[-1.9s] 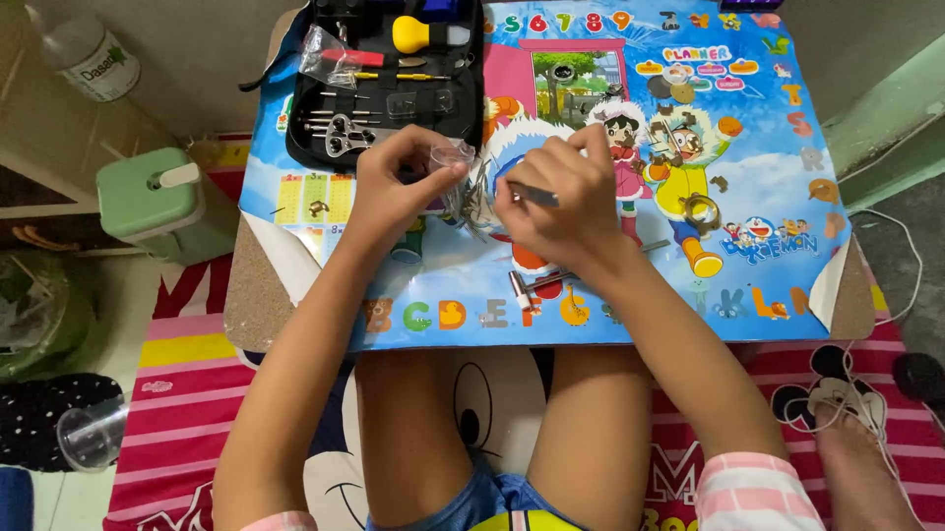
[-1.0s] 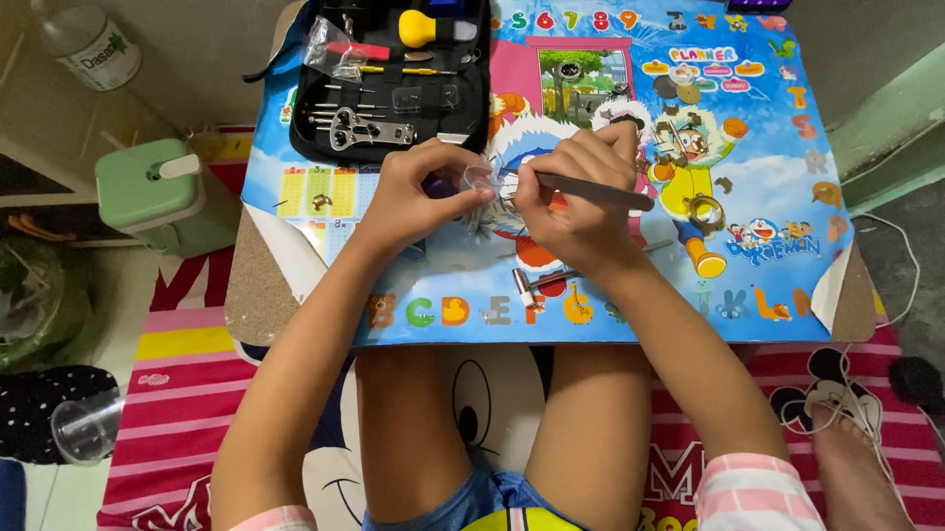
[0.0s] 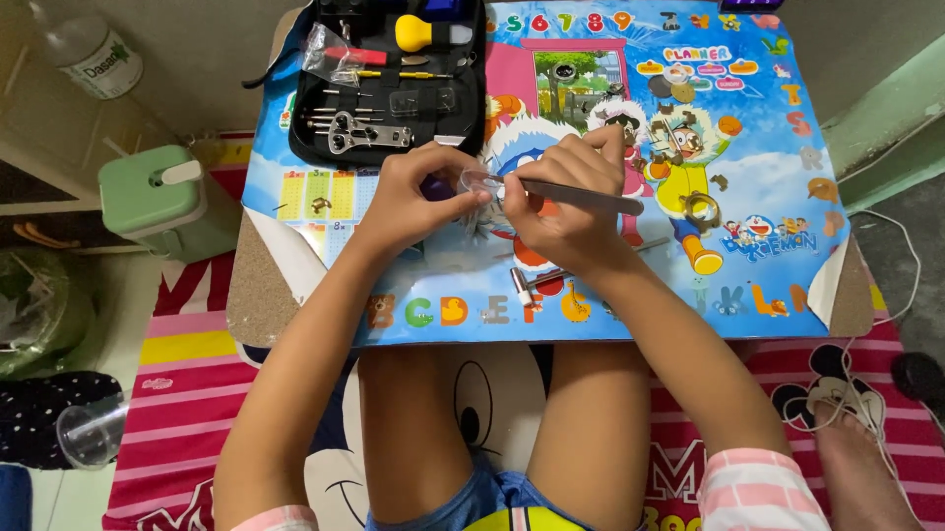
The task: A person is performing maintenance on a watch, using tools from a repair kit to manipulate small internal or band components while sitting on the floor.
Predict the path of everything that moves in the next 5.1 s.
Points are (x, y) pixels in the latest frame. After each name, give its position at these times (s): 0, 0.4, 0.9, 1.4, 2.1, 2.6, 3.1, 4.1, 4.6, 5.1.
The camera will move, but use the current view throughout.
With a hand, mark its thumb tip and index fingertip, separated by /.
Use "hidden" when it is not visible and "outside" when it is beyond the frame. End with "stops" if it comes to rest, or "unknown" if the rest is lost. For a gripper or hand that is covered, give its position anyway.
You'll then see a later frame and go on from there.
metal tweezers: (561, 192) (568, 191) (588, 188) (549, 152) (513, 179) (511, 181) (506, 175) (522, 187) (531, 190) (568, 197)
small clear plastic bag: (474, 186) (474, 183) (468, 177) (462, 168) (465, 170) (465, 169) (466, 171) (466, 172) (466, 172) (468, 180)
left hand: (491, 200)/(482, 175) (490, 198)/(482, 176) (485, 191)/(477, 166) (478, 186)/(469, 156) (480, 184)/(468, 156) (478, 184)/(469, 156) (480, 187)/(469, 161) (480, 186)/(471, 162) (480, 185)/(472, 163) (485, 192)/(475, 167)
right hand: (501, 170)/(511, 188) (503, 167)/(518, 184) (520, 167)/(530, 187) (513, 171)/(521, 190) (481, 195)/(507, 209) (476, 190)/(504, 211) (480, 194)/(504, 214) (494, 181)/(502, 197) (496, 175)/(503, 195) (505, 172)/(511, 191)

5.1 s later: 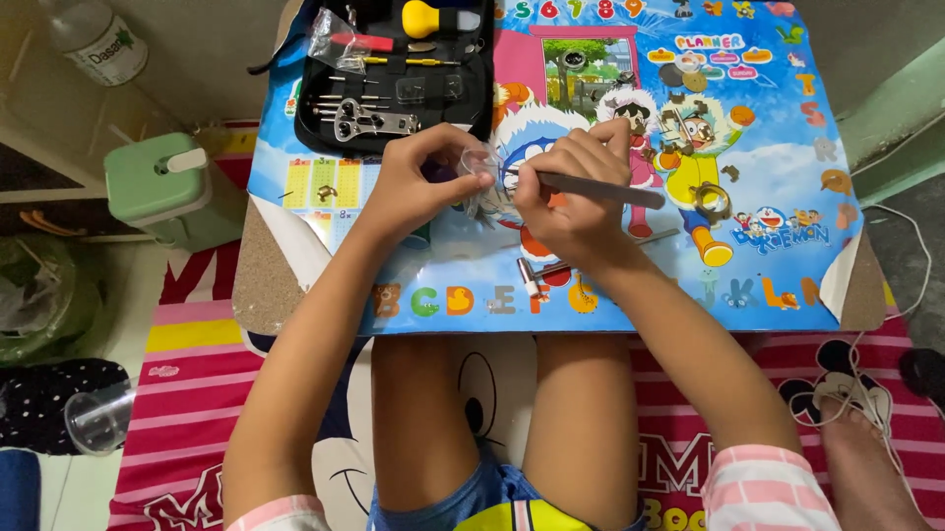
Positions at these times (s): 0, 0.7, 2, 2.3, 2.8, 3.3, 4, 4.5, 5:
metal tweezers: (582, 186) (575, 179) (559, 204) (555, 203) (554, 212) (554, 204) (569, 210) (569, 157) (572, 161)
small clear plastic bag: (478, 168) (482, 166) (484, 156) (481, 156) (481, 164) (480, 162) (476, 151) (466, 143) (471, 142)
left hand: (495, 180)/(485, 154) (497, 183)/(487, 156) (498, 174)/(487, 148) (496, 173)/(487, 149) (494, 176)/(485, 152) (497, 176)/(486, 152) (490, 165)/(480, 144) (485, 153)/(471, 134) (482, 156)/(473, 138)
right hand: (518, 159)/(523, 178) (513, 161)/(525, 178) (505, 177)/(526, 181) (502, 173)/(519, 177) (498, 182)/(517, 184) (505, 176)/(516, 182) (511, 187)/(527, 188) (535, 170)/(550, 174) (545, 178)/(550, 177)

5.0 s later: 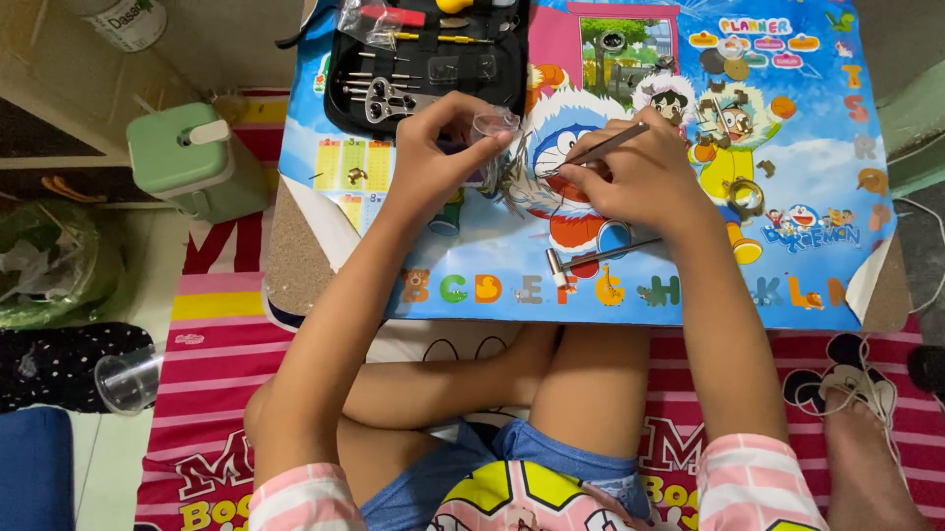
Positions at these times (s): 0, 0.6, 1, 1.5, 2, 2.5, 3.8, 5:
metal tweezers: (598, 149) (598, 142) (606, 132) (606, 131) (612, 131) (618, 138) (587, 109) (609, 144)
small clear plastic bag: (496, 128) (500, 132) (500, 133) (501, 134) (505, 137) (512, 151) (504, 135) (506, 148)
left hand: (508, 143)/(498, 124) (512, 146)/(502, 126) (513, 147)/(503, 127) (514, 147)/(504, 128) (517, 152)/(506, 134) (521, 170)/(516, 145) (507, 149)/(505, 130) (521, 170)/(514, 135)
right hand: (569, 166)/(574, 165) (569, 159)/(575, 164) (572, 153)/(574, 147) (575, 151)/(583, 145) (575, 150)/(577, 147) (552, 144)/(555, 148) (554, 119)/(564, 140) (553, 132)/(544, 145)

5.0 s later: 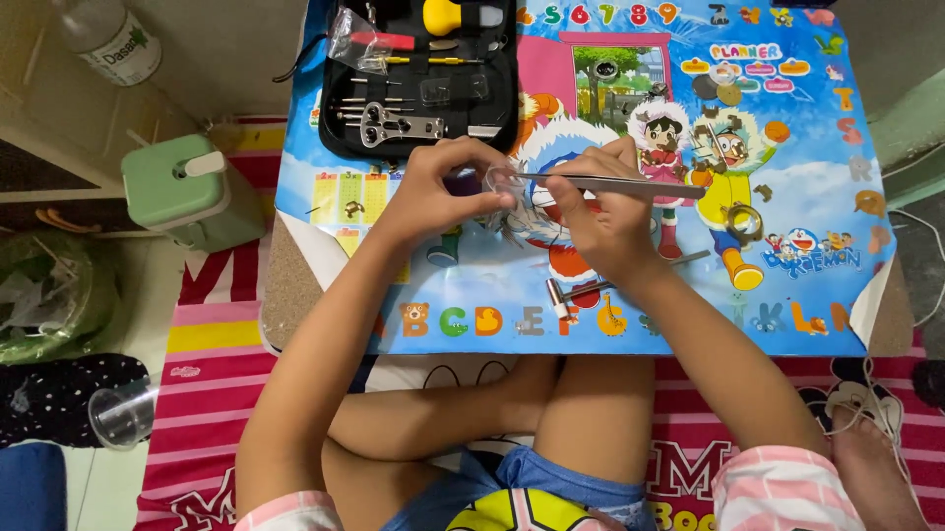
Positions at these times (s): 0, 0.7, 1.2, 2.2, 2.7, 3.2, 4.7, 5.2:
metal tweezers: (605, 184) (599, 150) (582, 154) (588, 141) (559, 136) (560, 138) (582, 135) (609, 153)
right hand: (549, 173)/(540, 184) (558, 158)/(577, 177) (551, 156)/(562, 170) (543, 151)/(558, 167) (526, 149)/(550, 173) (528, 149)/(543, 167) (548, 145)/(564, 162) (552, 145)/(552, 158)

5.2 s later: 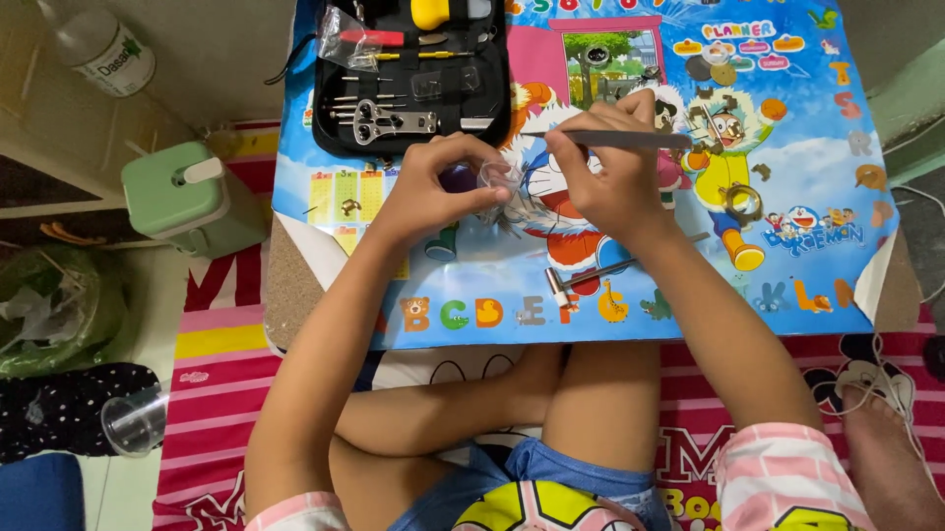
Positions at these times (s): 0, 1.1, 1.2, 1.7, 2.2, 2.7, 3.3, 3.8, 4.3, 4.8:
metal tweezers: (605, 139) (600, 115) (593, 120) (590, 130) (590, 131) (630, 143) (633, 131) (591, 133) (564, 142) (552, 153)
right hand: (548, 134)/(548, 147) (562, 141)/(575, 167) (559, 141)/(569, 158) (557, 148)/(571, 157) (557, 148)/(564, 157) (561, 157)/(559, 181) (572, 147)/(571, 163) (551, 154)/(566, 167) (538, 155)/(556, 175) (535, 155)/(555, 172)

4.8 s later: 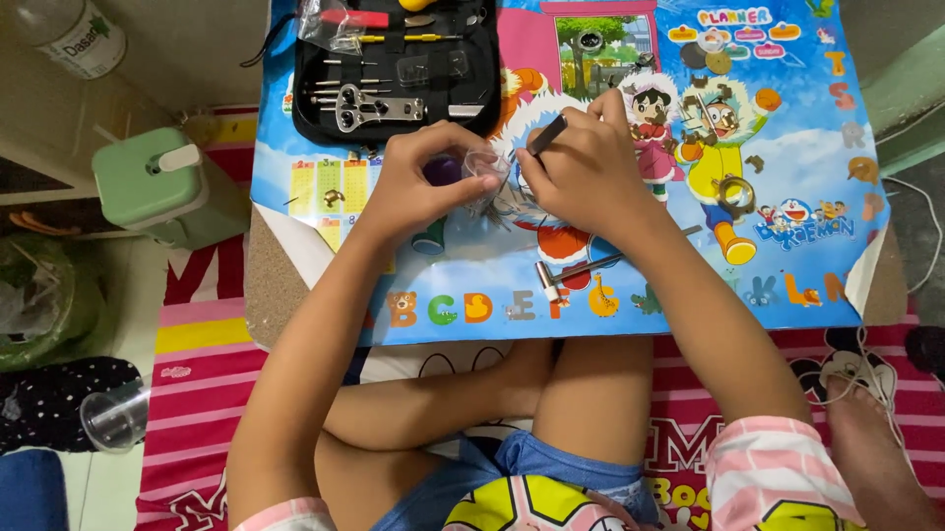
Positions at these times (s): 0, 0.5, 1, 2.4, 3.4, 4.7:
metal tweezers: (540, 142) (637, 117) (597, 165) (595, 165) (600, 167) (588, 173)
small clear plastic bag: (484, 168) (486, 173) (488, 179) (493, 181) (497, 191) (490, 175)
left hand: (495, 187)/(491, 159) (496, 192)/(490, 166) (498, 198)/(493, 174) (500, 203)/(495, 172) (504, 213)/(499, 181) (501, 197)/(495, 163)
right hand: (523, 144)/(544, 162) (572, 119)/(566, 140) (525, 154)/(532, 179) (526, 155)/(536, 173) (532, 156)/(541, 173) (545, 175)/(570, 201)

